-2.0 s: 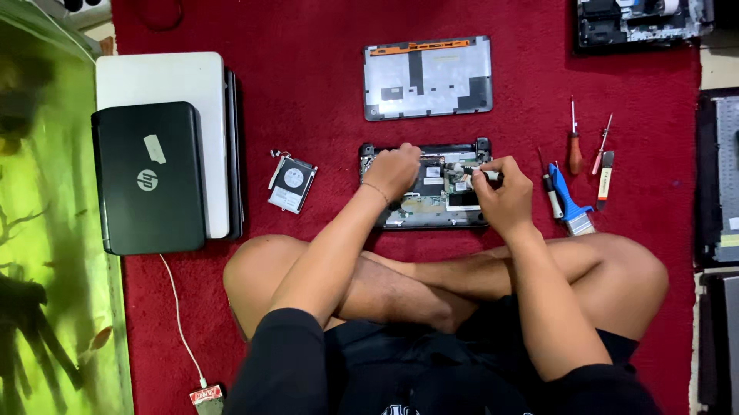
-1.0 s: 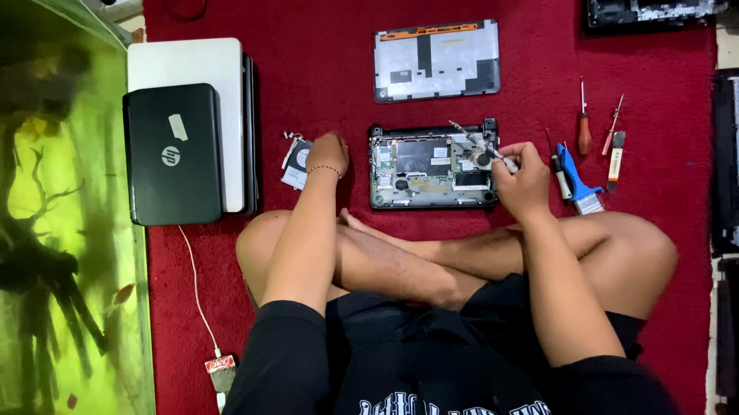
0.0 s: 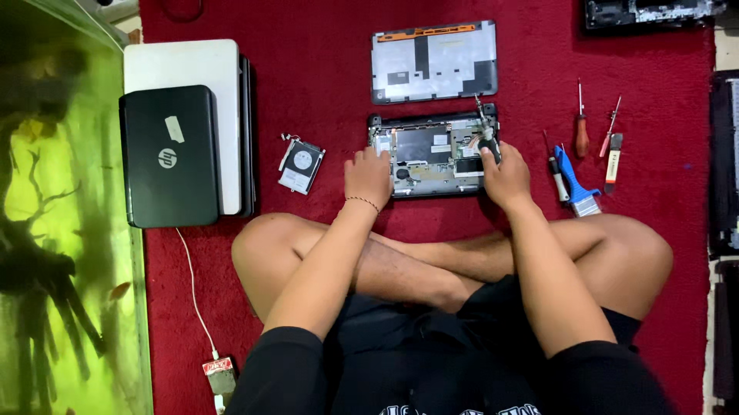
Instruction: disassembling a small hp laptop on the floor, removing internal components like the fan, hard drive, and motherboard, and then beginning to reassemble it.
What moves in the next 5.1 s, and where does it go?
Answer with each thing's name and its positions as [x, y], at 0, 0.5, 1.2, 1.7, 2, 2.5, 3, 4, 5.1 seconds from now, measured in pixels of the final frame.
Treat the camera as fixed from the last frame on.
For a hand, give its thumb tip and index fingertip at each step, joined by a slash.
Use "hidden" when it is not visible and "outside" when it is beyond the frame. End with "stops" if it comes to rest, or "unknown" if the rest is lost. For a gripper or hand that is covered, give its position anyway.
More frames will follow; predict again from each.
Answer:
black and silver screwdriver: [486, 130] [483, 133] [438, 147] [434, 146] [433, 146] [432, 144] [432, 147] [436, 153] [450, 159]
left hand: [386, 179]/[379, 163] [411, 181]/[412, 177] [411, 184]/[410, 177] [413, 183]/[408, 176] [410, 182]/[408, 176] [408, 179]/[407, 175] [412, 166]/[408, 171] [344, 109]/[342, 107] [392, 162]/[369, 132]
right hand: [483, 149]/[492, 148] [479, 151]/[487, 157] [441, 176]/[457, 166] [440, 180]/[456, 168] [440, 180]/[455, 169] [440, 180]/[455, 167] [439, 180]/[454, 166] [441, 170]/[455, 168] [457, 165]/[460, 154]

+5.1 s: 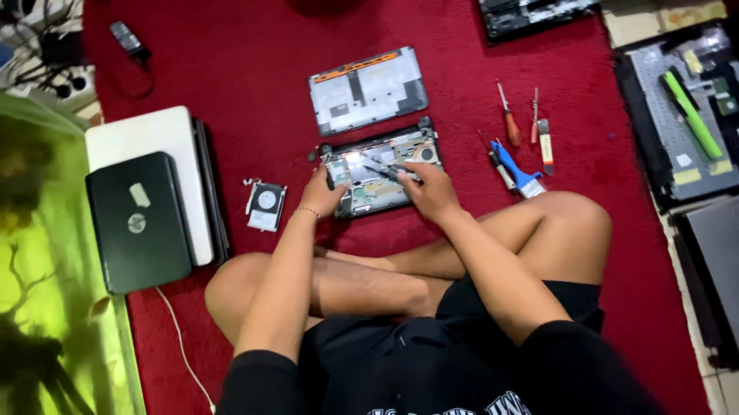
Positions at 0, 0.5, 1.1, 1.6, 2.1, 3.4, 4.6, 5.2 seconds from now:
black and silver screwdriver: [395, 172] [366, 176] [357, 202] [341, 212] hidden hidden [323, 209] [345, 203]
left hand: [348, 185]/[323, 163] [329, 223]/[323, 217] [334, 216]/[335, 220] [334, 215]/[334, 217] [332, 213]/[333, 215] [326, 208]/[326, 211] [337, 218]/[340, 207] [330, 212]/[337, 209]
right hand: [402, 175]/[404, 165] [372, 184]/[367, 171] [356, 209]/[357, 200] [342, 214]/[347, 208] [341, 214]/[343, 218] [328, 221]/[303, 201] [323, 216]/[319, 192] [343, 209]/[348, 202]

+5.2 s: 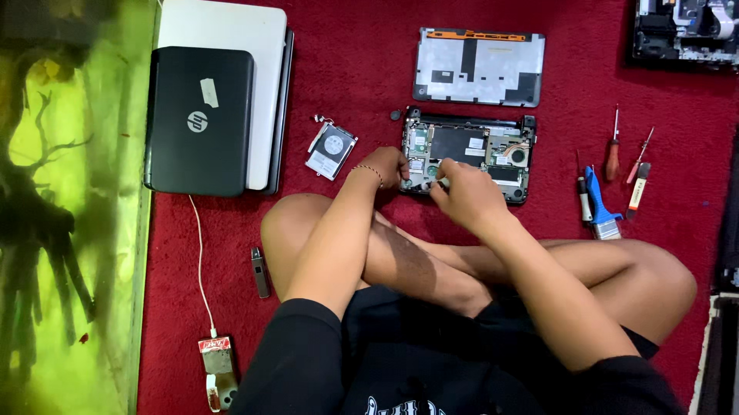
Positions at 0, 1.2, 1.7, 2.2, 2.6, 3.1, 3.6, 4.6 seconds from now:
black and silver screwdriver: [439, 182] hidden [423, 185] [437, 182] [438, 183] [441, 183] [449, 181] [478, 189]
left hand: [399, 183]/[407, 181] [398, 187]/[404, 182] [401, 183]/[404, 181] [400, 185]/[401, 182] [399, 180]/[399, 181] [398, 183]/[398, 183] [405, 196]/[405, 188] [383, 165]/[378, 163]
right hand: [436, 188]/[441, 182] [418, 188]/[418, 169] [425, 189]/[430, 178] [436, 187]/[445, 179] [435, 191]/[443, 183] [437, 190]/[444, 182] [456, 185]/[463, 178] [486, 193]/[494, 185]

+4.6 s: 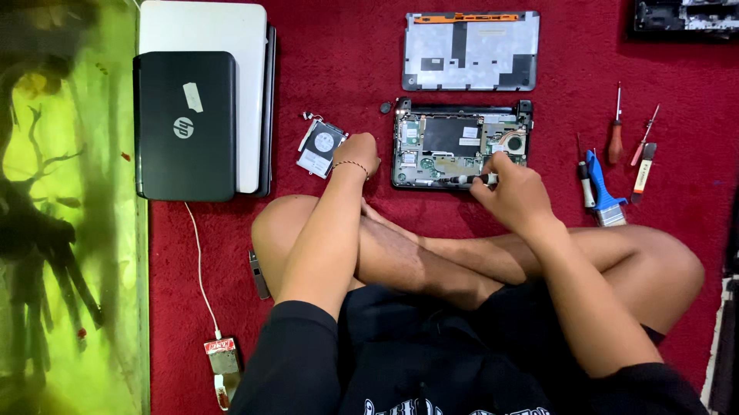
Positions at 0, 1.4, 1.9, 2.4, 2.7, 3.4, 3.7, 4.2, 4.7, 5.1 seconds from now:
black and silver screwdriver: [471, 180] [446, 179] [444, 181] [442, 182] [439, 185] [453, 185] [464, 185] [479, 182] [512, 188] [516, 190]
left hand: [375, 159]/[371, 156] [383, 143]/[385, 143] [420, 176]/[424, 177] [420, 181]/[425, 183] [421, 186]/[423, 186] [425, 182]/[427, 181] [427, 181]/[430, 180] [433, 185]/[435, 180] [435, 181]/[435, 180] [392, 129]/[389, 128]
right hand: [480, 184]/[488, 175] [458, 182]/[454, 164] [448, 182]/[452, 165] [454, 187]/[445, 157] [452, 187]/[445, 167] [455, 193]/[459, 178] [467, 193]/[473, 185] [487, 188]/[495, 181] [519, 194]/[530, 186] [520, 196]/[533, 190]

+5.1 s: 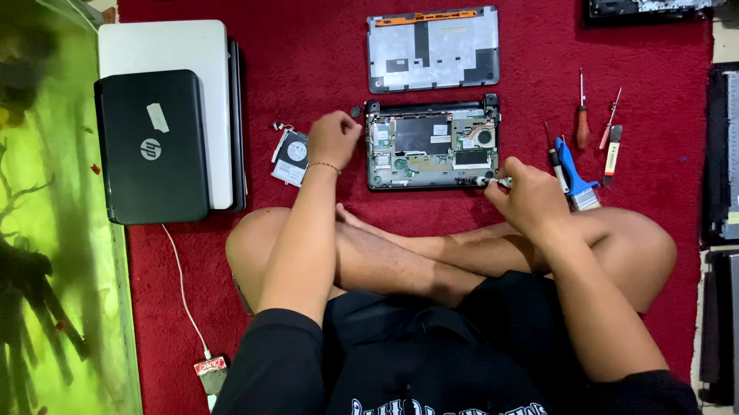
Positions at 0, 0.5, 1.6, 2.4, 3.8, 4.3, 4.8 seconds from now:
black and silver screwdriver: [488, 181] [485, 181] [465, 181] hidden [475, 175] [477, 176] [490, 173]
left hand: [362, 131]/[360, 130] [341, 132]/[340, 136] [344, 136]/[344, 136] [443, 184]/[443, 173] [446, 183]/[447, 173] stops
right hand: [493, 187]/[505, 179] [493, 185]/[502, 178] [474, 181]/[473, 157] [478, 181]/[468, 145] [478, 183]/[482, 162] [482, 188]/[481, 160] [493, 177]/[504, 166]

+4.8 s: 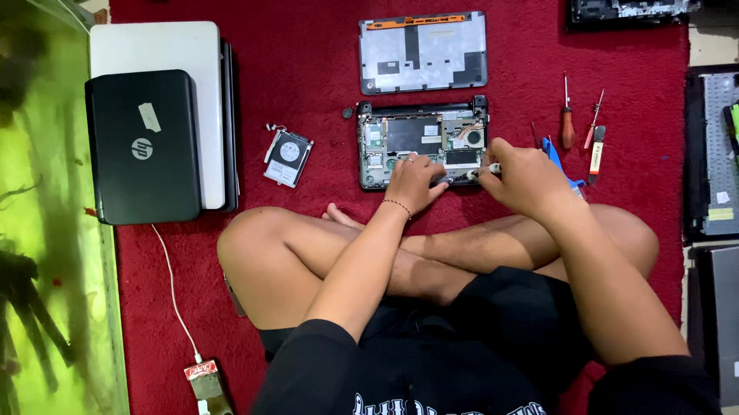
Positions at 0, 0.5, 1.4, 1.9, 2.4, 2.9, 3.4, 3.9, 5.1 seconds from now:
black and silver screwdriver: [480, 171] [519, 173] [520, 177] [520, 176] [514, 179] [513, 178] [516, 177] [509, 175] [501, 176]
left hand: [443, 185]/[442, 175] [411, 140]/[408, 142] [334, 139]/[332, 136] [335, 143]/[333, 141] [331, 141]/[331, 136] [334, 144]/[335, 139] [335, 144]/[334, 137] [341, 126]/[330, 116] [451, 206]/[471, 183]
right hand: [484, 175]/[494, 164] [522, 175]/[533, 167] [523, 177]/[535, 171] [524, 178]/[535, 171] [512, 186]/[517, 180] [514, 185]/[520, 176] [519, 184]/[525, 176] [511, 177]/[518, 170] [503, 179]/[501, 154]

